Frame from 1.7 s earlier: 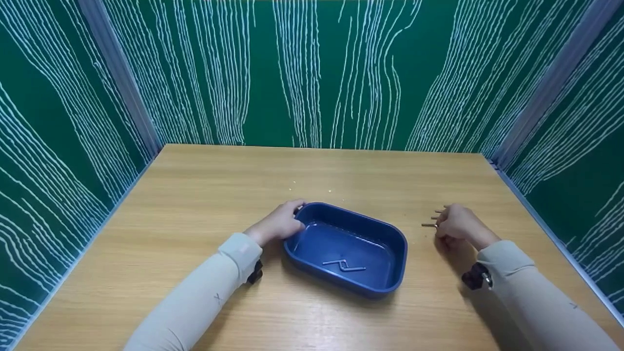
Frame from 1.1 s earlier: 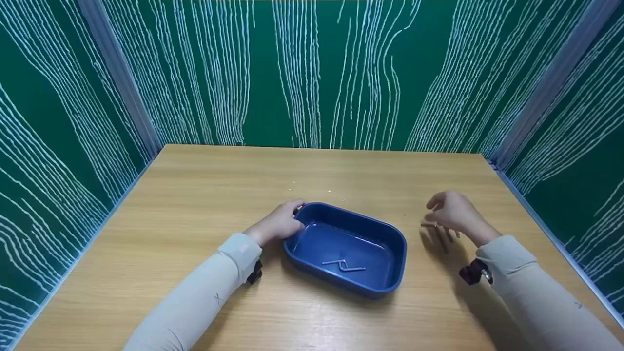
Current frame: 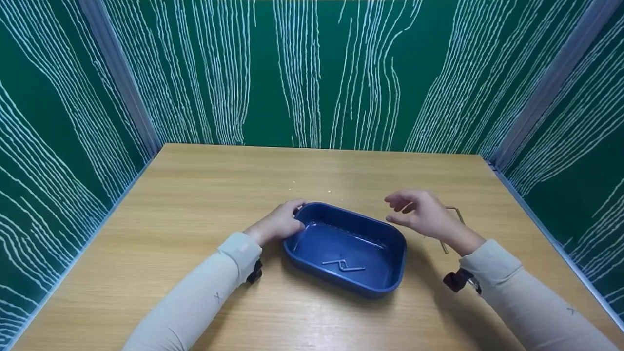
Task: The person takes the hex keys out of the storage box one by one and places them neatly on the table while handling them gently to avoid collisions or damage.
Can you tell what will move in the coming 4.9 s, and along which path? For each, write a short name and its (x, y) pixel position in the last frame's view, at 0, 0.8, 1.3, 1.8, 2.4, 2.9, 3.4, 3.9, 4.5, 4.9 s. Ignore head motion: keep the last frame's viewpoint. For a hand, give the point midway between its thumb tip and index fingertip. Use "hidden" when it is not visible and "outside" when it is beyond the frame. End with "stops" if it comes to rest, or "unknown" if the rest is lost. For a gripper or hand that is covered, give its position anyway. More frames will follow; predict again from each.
small silver hex key: (349, 269) (349, 269) (349, 269) (349, 269) (347, 269) (347, 270) (347, 269) (349, 260) (352, 249) (355, 243)
right hand: (398, 208) (375, 237) (365, 254) (360, 264) (360, 270) (360, 268) (359, 266) (362, 259) (367, 250) (372, 242)

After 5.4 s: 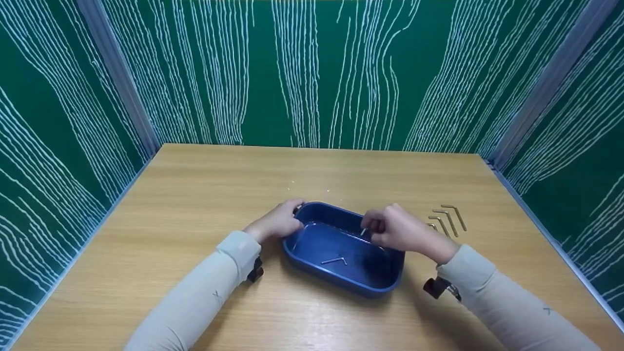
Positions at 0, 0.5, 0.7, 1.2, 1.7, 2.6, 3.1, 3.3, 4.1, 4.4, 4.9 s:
small silver hex key: (364, 231) (381, 216) (390, 211) (408, 208) (418, 215) (424, 230) (423, 231) (423, 232) (427, 237) stops
right hand: (381, 231) (398, 216) (405, 214) (421, 210) (430, 217) (436, 231) (437, 233) (437, 234) (420, 209) (411, 208) (393, 212)

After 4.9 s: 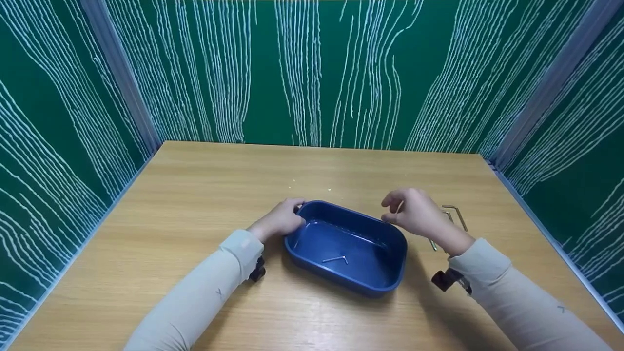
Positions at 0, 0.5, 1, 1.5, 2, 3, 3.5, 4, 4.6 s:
thin silver hex key: (337, 258) (337, 258) (337, 258) (337, 258) (337, 258) (335, 261) (339, 257) (343, 252) (354, 236)
right hand: (395, 212) (374, 226) (362, 238) (357, 243) (351, 247) (355, 256) (360, 250) (363, 248) (371, 240)

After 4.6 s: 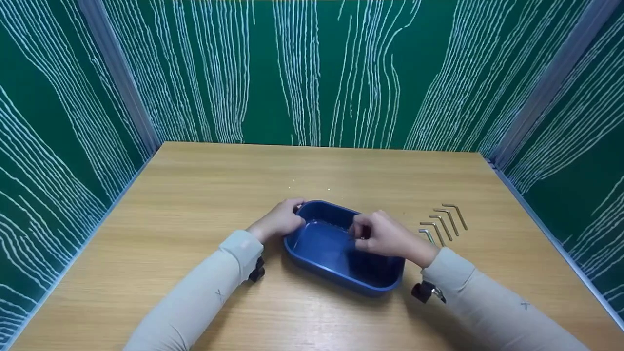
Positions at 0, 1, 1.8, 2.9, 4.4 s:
thin silver hex key: (354, 235) (365, 216) (393, 208) (414, 219) hidden
right hand: (371, 239) (376, 216) (401, 204) (422, 215) (431, 237)

